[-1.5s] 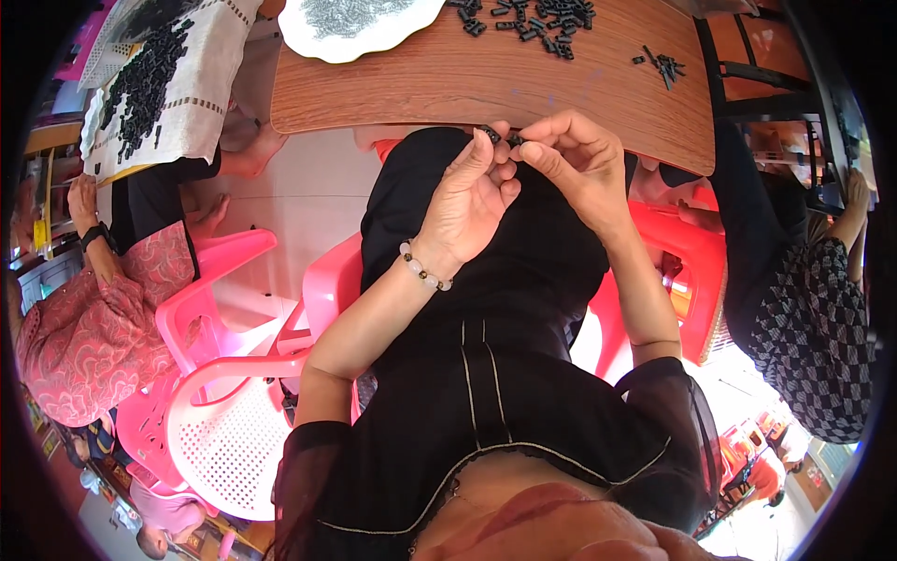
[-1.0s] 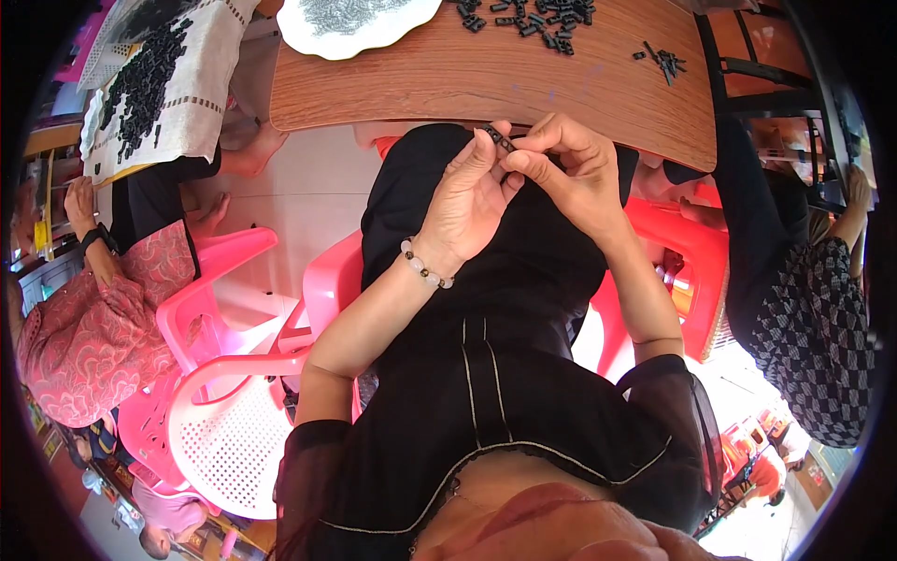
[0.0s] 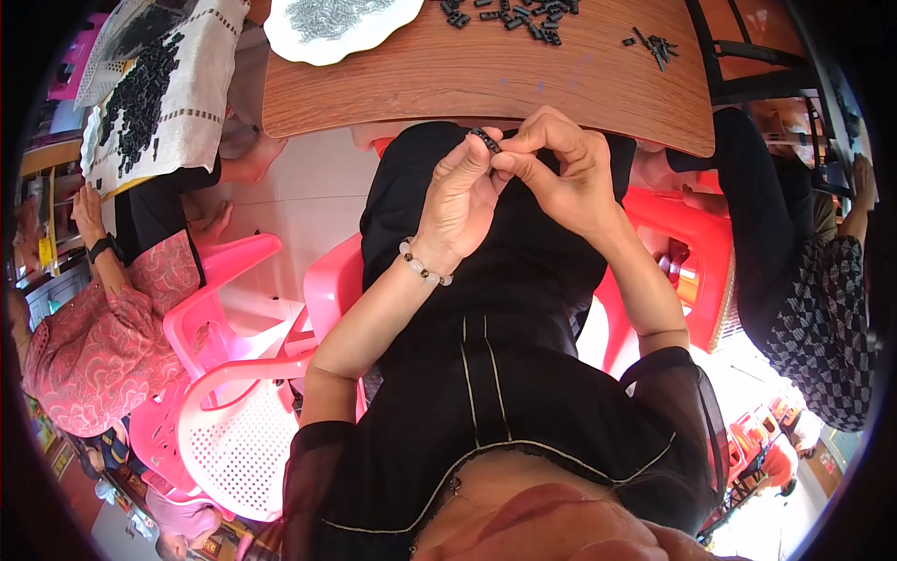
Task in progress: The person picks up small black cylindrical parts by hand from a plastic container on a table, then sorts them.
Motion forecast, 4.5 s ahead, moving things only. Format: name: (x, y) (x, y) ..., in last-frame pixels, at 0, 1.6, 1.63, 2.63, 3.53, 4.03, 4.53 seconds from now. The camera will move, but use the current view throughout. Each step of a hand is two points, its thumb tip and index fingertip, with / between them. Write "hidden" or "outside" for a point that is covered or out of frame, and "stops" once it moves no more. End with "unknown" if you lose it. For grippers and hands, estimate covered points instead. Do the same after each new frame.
small black cylindrical part: (484, 137) (499, 145) (499, 145) (492, 138) (503, 144) (505, 142) (492, 133)
left hand: (471, 138)/(493, 134) (480, 144)/(505, 144) (481, 146)/(505, 145) (476, 138)/(505, 135) (482, 146)/(504, 144) (489, 146)/(513, 144) (473, 135)/(498, 127)
right hand: (499, 161)/(509, 154) (504, 181)/(488, 131) (503, 180)/(486, 131) (499, 167)/(485, 128) (514, 163)/(502, 125) (518, 162)/(506, 130) (508, 165)/(502, 111)

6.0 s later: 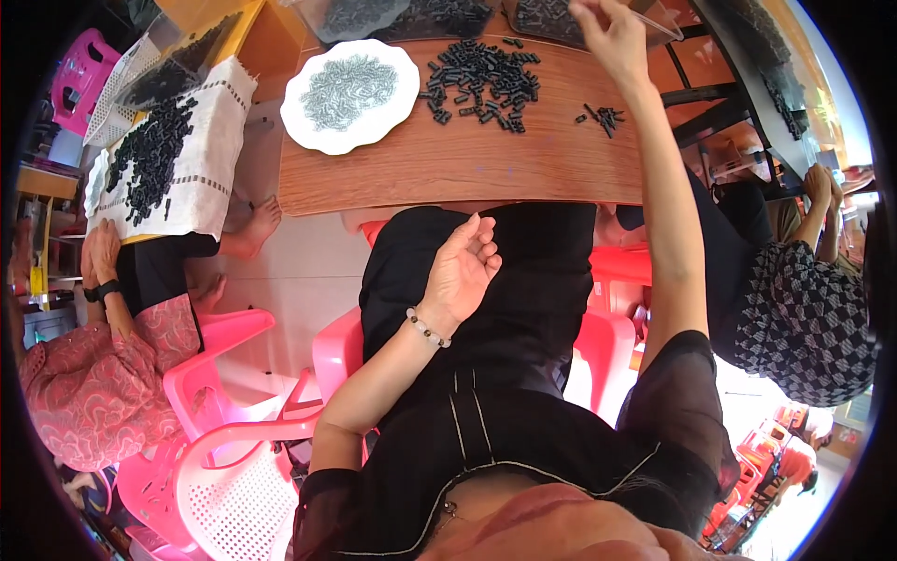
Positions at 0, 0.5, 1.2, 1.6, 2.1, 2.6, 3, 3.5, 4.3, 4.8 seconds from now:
small black cylindrical part: hidden hidden (509, 132) (459, 203) (460, 208) (460, 202) (452, 204) (466, 213) (464, 213) (471, 214)
left hand: (471, 218)/(486, 222) (475, 222)/(484, 231) (462, 210)/(484, 207) (441, 204)/(465, 197) (448, 207)/(461, 197) (448, 203)/(465, 198) (441, 209)/(458, 195) (454, 214)/(471, 208) (449, 210)/(468, 209) (458, 212)/(473, 214)
right hand: (577, 7)/outside (535, 91)/(533, 77) (517, 131)/(509, 125) (468, 205)/(466, 194) (393, 104)/(389, 100) (382, 99)/(384, 98) (450, 151)/(448, 151) (481, 225)/(480, 201) (480, 202)/(482, 183) (475, 90)/(472, 79)

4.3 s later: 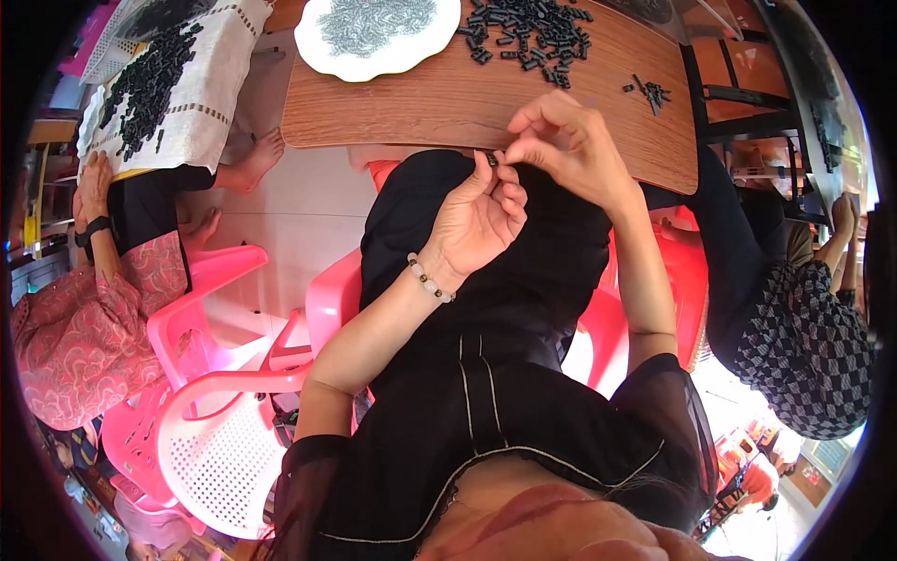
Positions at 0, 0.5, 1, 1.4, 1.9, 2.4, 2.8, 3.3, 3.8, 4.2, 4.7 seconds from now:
small black cylindrical part: (492, 160) (499, 163) (500, 162) (494, 157) (506, 170) (511, 175) (510, 178) (513, 178) (516, 180) stops
small black cylindrical part: hidden hidden hidden (530, 141) (523, 184) (523, 189) (523, 189) (524, 189) (527, 190) (524, 194) (523, 200)
left hand: (476, 154)/(497, 156) (485, 158)/(501, 163) (484, 156)/(502, 158) (477, 158)/(497, 153) (491, 168)/(509, 168) (497, 178)/(512, 173) (499, 182)/(510, 181) (502, 185)/(516, 183) (495, 175)/(518, 176) (510, 189)/(525, 178) (502, 191)/(523, 196)
right hand: (513, 150)/(518, 131) (518, 33)/(516, 22) (524, 23)/(524, 14) (531, 149)/(536, 134) (523, 205)/(537, 191) (521, 205)/(536, 198) (521, 207)/(537, 201) (522, 206)/(539, 202) (526, 205)/(539, 202) (521, 209)/(537, 205) (519, 206)/(528, 156)

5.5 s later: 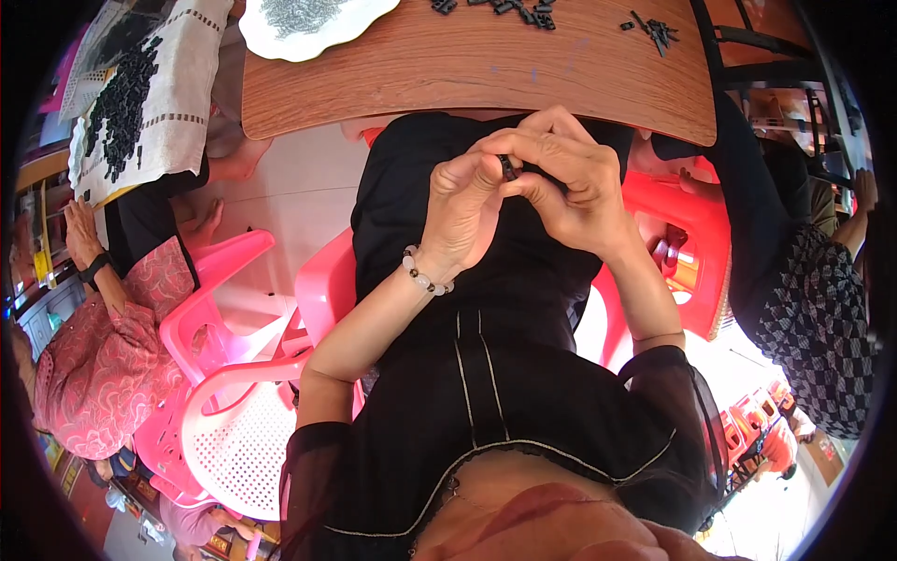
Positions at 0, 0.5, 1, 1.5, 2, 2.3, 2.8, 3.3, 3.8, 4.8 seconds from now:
small black cylindrical part: (505, 164) (499, 153) (503, 154) (508, 162) (497, 152) (493, 142) hidden hidden hidden hidden
small black cylindrical part: (510, 175) (504, 167) (513, 166) (515, 174) (503, 166) (495, 156) hidden hidden hidden hidden
left hand: (485, 165)/(513, 164) (478, 153)/(508, 151) (481, 161)/(513, 153) (488, 166)/(514, 165) (477, 153)/(500, 156) (469, 141)/(493, 144) (467, 130)/(495, 140) (483, 130)/(503, 144) (487, 137)/(494, 156) (470, 123)/(497, 127)
right hand: (509, 182)/(495, 147) (503, 186)/(488, 128) (506, 192)/(492, 134) (511, 189)/(503, 148) (504, 184)/(503, 132) (507, 170)/(513, 142) (518, 140)/(524, 124) unknown

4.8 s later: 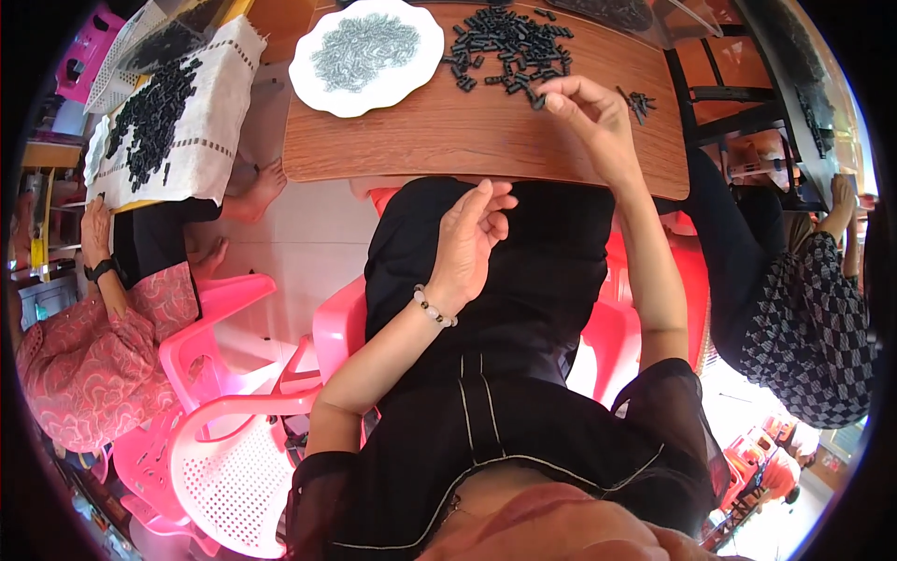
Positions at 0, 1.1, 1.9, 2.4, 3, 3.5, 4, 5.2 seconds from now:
small black cylindrical part: (540, 101) (487, 185) (491, 186) (477, 178) (474, 181) (474, 183) (480, 185) (489, 188)
left hand: (480, 185)/(502, 191) (473, 183)/(487, 172) (475, 182)/(494, 178) (460, 178)/(478, 168) (458, 183)/(475, 172) (464, 183)/(478, 177) (461, 183)/(484, 180) (473, 184)/(494, 185)
right hand: (549, 99)/(540, 95) (429, 60)/(425, 49) (392, 62)/(393, 59) (414, 74)/(418, 78) (492, 190)/(494, 195) (486, 187)/(492, 191) (492, 191)/(487, 168) (512, 51)/(517, 17)

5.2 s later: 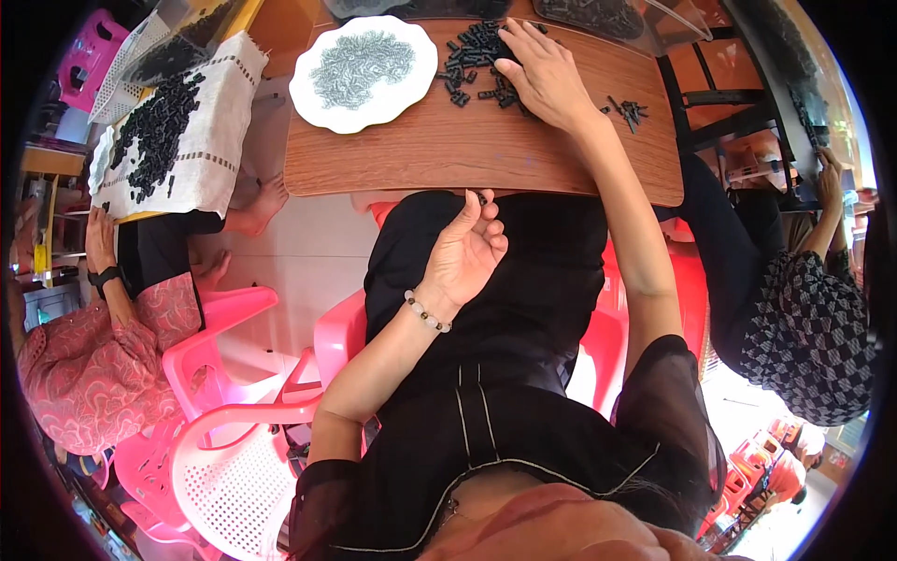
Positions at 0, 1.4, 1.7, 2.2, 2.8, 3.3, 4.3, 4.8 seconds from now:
small black cylindrical part: hidden hidden hidden hidden hidden (533, 112) (487, 206) (486, 206)
right hand: (501, 64)/(506, 31) (529, 62)/(520, 55) (520, 55)/(512, 49) (536, 74)/(535, 68) (533, 69)/(531, 66) (539, 112)/(536, 108) (493, 222)/(501, 210) (489, 218)/(500, 213)

